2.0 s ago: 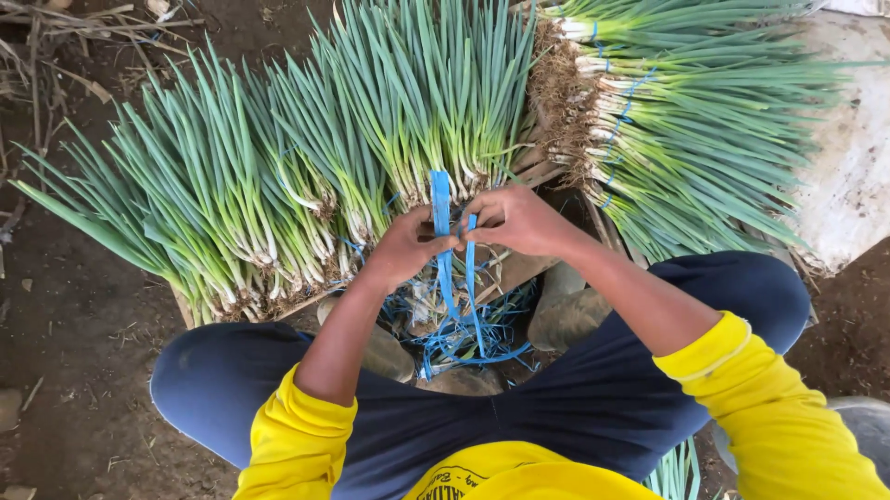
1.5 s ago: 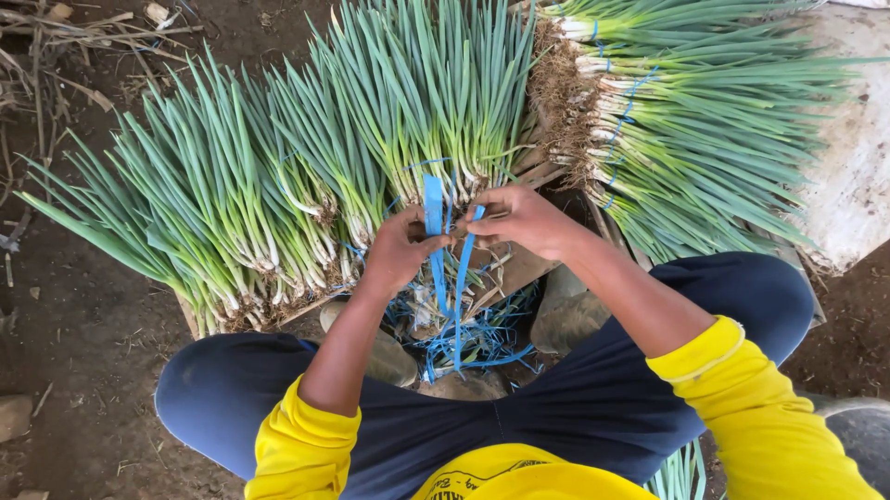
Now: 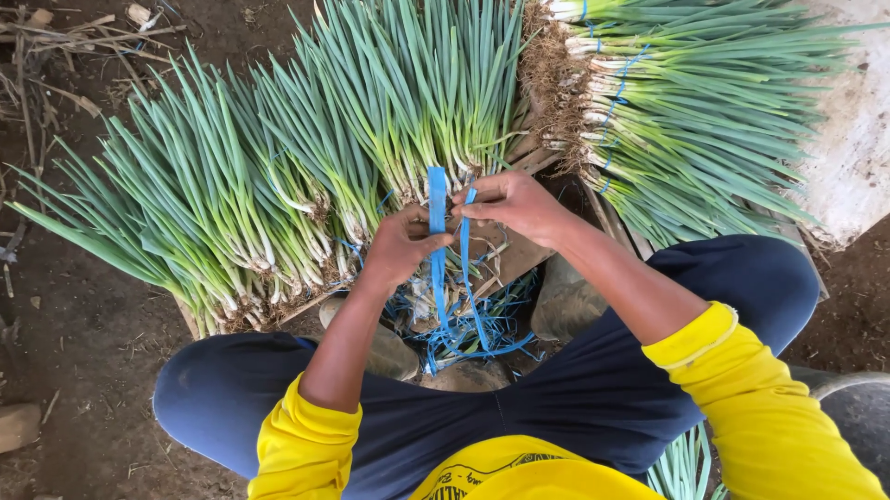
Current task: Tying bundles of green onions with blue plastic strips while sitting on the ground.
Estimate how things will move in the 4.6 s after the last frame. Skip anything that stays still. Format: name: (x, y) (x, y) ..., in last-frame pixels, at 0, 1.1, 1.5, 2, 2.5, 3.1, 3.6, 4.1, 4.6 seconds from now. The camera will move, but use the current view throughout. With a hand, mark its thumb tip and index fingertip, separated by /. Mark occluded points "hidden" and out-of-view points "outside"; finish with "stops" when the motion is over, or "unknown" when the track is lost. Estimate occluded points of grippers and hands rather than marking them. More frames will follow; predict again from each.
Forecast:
wide blue plastic strip: (437, 239) (452, 253) (451, 254) (454, 253) (463, 263) (451, 250) (445, 257) (445, 221) (446, 252)
left hand: (450, 237)/(441, 230) (451, 232)/(441, 240) (445, 230)/(443, 227) (441, 223)/(436, 224) (439, 224)/(442, 222) (455, 231)/(445, 221) (437, 221)/(443, 217) (460, 222)/(441, 224) (439, 211)/(441, 211)
right hand: (460, 212)/(457, 196) (456, 226)/(458, 225) (457, 231)/(456, 231) (458, 226)/(462, 226) (454, 214)/(459, 208) (455, 214)/(464, 216) (458, 211)/(461, 207) (457, 218)/(457, 215) (455, 208)/(455, 199)

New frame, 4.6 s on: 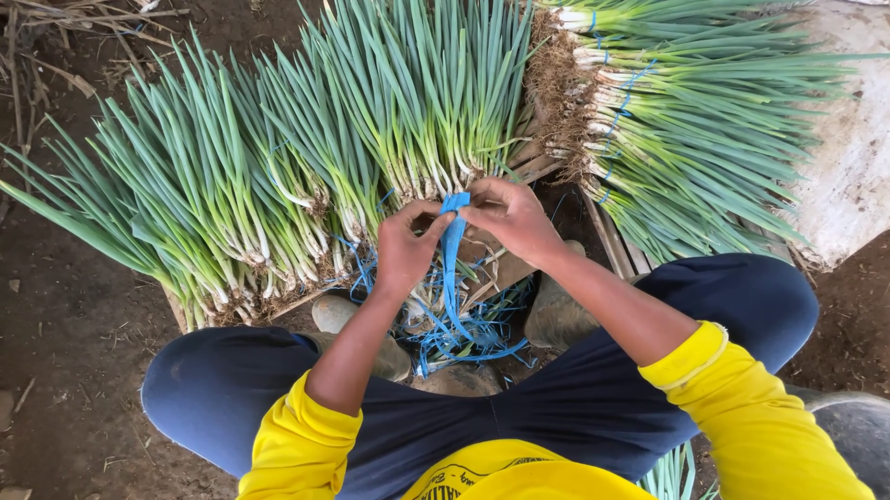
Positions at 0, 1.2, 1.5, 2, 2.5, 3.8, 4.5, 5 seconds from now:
wide blue plastic strip: (451, 253) (462, 249) (445, 234) (452, 229) (451, 209) (453, 206) (448, 198) (442, 182)
left hand: (445, 212)/(447, 212) (437, 207)/(438, 220) (424, 197)/(426, 211) (446, 220)/(437, 226) (450, 221)/(445, 223) (443, 217)/(448, 218) (445, 220)/(443, 218) (447, 228)/(445, 223)
right hand: (462, 209)/(462, 200) (452, 232)/(461, 225) (456, 239)/(457, 238) (461, 223)/(463, 221) (465, 223)/(470, 222) (461, 225)/(467, 226) (459, 233)/(465, 235) (459, 238)/(462, 237)

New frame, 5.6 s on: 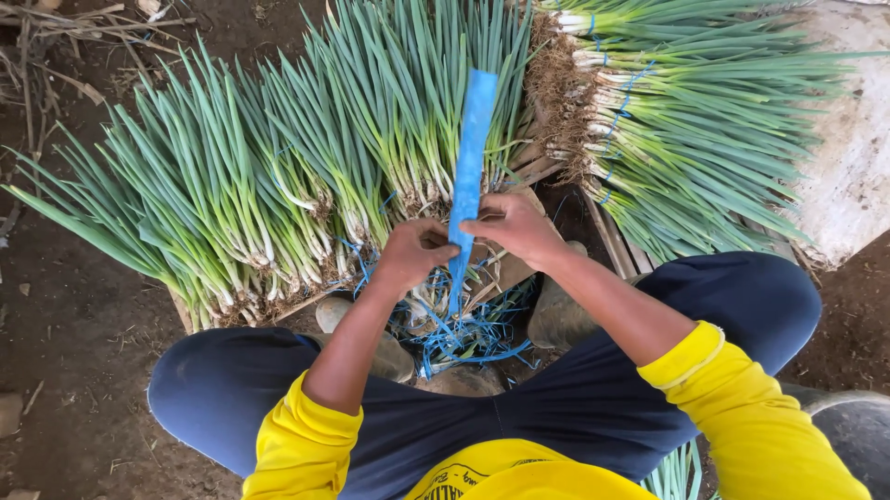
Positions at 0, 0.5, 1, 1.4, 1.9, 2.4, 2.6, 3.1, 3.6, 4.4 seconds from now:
wide blue plastic strip: (467, 192) (481, 198) (482, 207) (469, 197) (453, 234) (447, 226) (452, 238) (465, 225) stops
left hand: (454, 247)/(452, 240) (472, 262)/(471, 260) (474, 267)/(470, 264) (464, 225)/(448, 191) (449, 177)/(451, 200) (441, 173)/(447, 175) (439, 175)/(442, 170) (441, 180)/(447, 176) stops
right hand: (459, 226)/(468, 228) (469, 164)/(481, 183) (480, 143)/(480, 134) (464, 161)/(466, 155) (454, 174)/(457, 170) (448, 186)/(465, 190) (447, 200)/(468, 200) (457, 171)/(458, 164) (460, 172)/(461, 164) (458, 187)/(457, 171)

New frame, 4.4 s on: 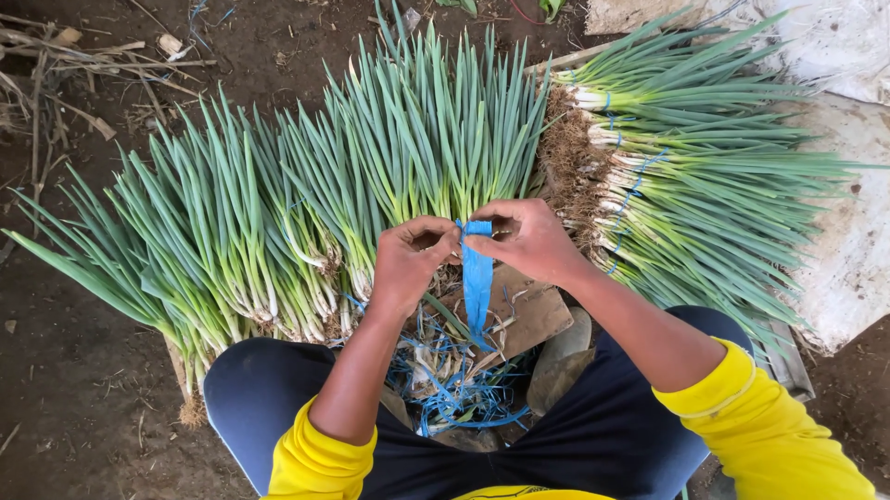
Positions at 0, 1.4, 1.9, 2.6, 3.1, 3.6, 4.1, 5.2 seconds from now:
wide blue plastic strip: (477, 283) (482, 273) (443, 254) (503, 369) (532, 382) stops
narrow blue plastic strip: hidden (438, 219) (380, 211) (418, 229) (486, 291) (412, 245) (435, 215) (481, 312)
left hand: (455, 233)/(459, 232) (417, 207)/(423, 209) (326, 182)/(328, 181) (335, 183)/(340, 178) (426, 225)/(438, 220) (325, 188)/(325, 185) (295, 193)/(287, 206) (470, 261)/(469, 256)
right hand: (472, 243)/(471, 226) (467, 243)/(465, 234) (485, 307)/(472, 286) (499, 372)/(488, 346) (468, 247)/(467, 270) (460, 274)/(457, 299) (515, 222)/(511, 221) (474, 278)/(476, 272)

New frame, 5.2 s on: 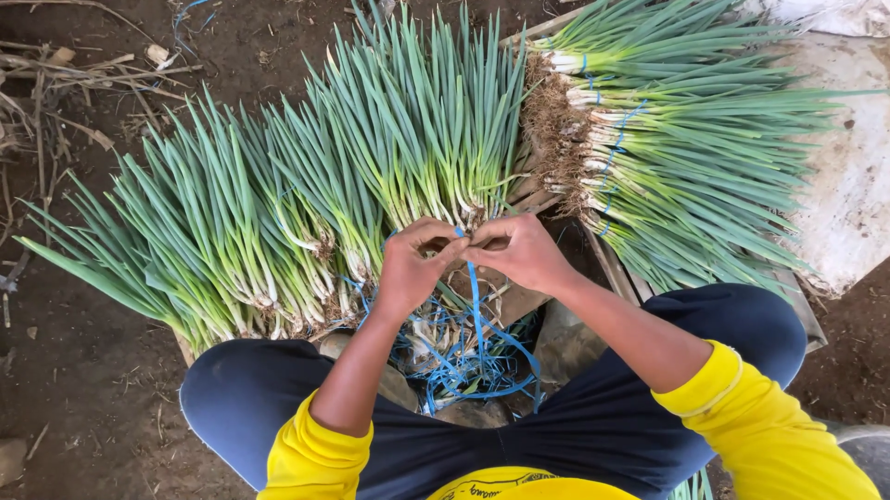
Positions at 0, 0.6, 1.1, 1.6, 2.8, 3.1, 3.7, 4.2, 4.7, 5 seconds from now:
narrow blue plastic strip: (474, 289) (478, 296) (481, 290) (481, 291) (477, 278) (470, 274) (416, 255) (448, 268) (476, 245) (496, 249)
left hand: (460, 239)/(459, 234) (416, 218)/(421, 228) (458, 237)/(459, 227) (454, 237)/(457, 229) (450, 231)/(457, 233) (436, 218)/(440, 222) (338, 181)/(340, 186) (459, 240)/(453, 230) (472, 247)/(484, 248) (476, 250)/(494, 271)
right hand: (464, 255)/(467, 249) (464, 259)/(467, 253) (466, 246)/(464, 247) (467, 244)/(462, 245) (468, 242)/(463, 242) (465, 261)/(463, 252) (455, 291)/(454, 287) (470, 237)/(467, 221) (487, 198)/(480, 200) (525, 171)/(517, 168)

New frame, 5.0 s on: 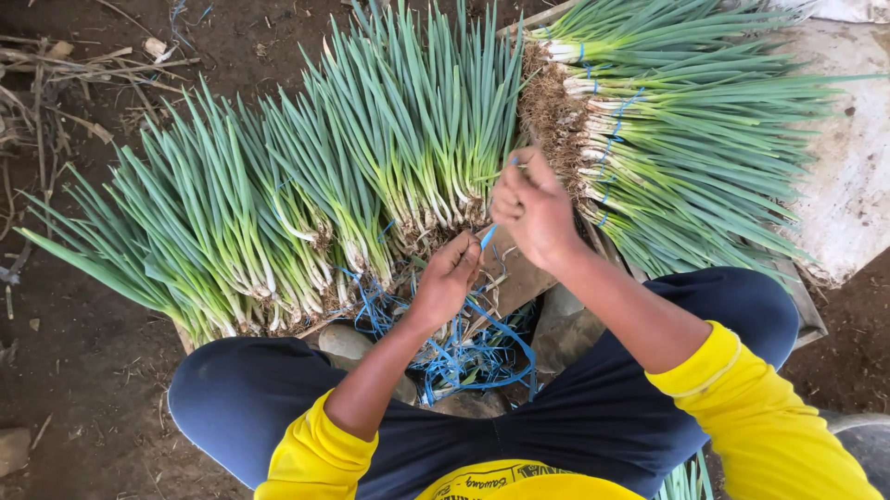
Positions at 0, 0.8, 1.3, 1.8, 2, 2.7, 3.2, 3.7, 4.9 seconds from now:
narrow blue plastic strip: (487, 240) (516, 216) (436, 227) hidden hidden hidden (452, 274) (418, 270) hidden
small bunch of green onions: hidden (317, 243) (317, 243) (257, 235) (320, 224) (321, 224) (347, 189) (239, 177) (163, 164)
left hand: (468, 242)/(485, 263) (481, 283)/(480, 282) (339, 189)/(341, 191) (318, 183)/(296, 163) (307, 185)/(288, 166) (321, 203)/(306, 192) (356, 219)/(358, 235) (313, 191)/(317, 179) (267, 192)/(275, 186)
right hand: (516, 161)/(507, 158) (594, 61)/(600, 58) (434, 244)/(432, 225) (387, 271)/(403, 257) (391, 267)/(408, 242) (393, 264)/(415, 246) (418, 215)/(419, 219) (366, 228)/(368, 222) (377, 280)/(387, 271)

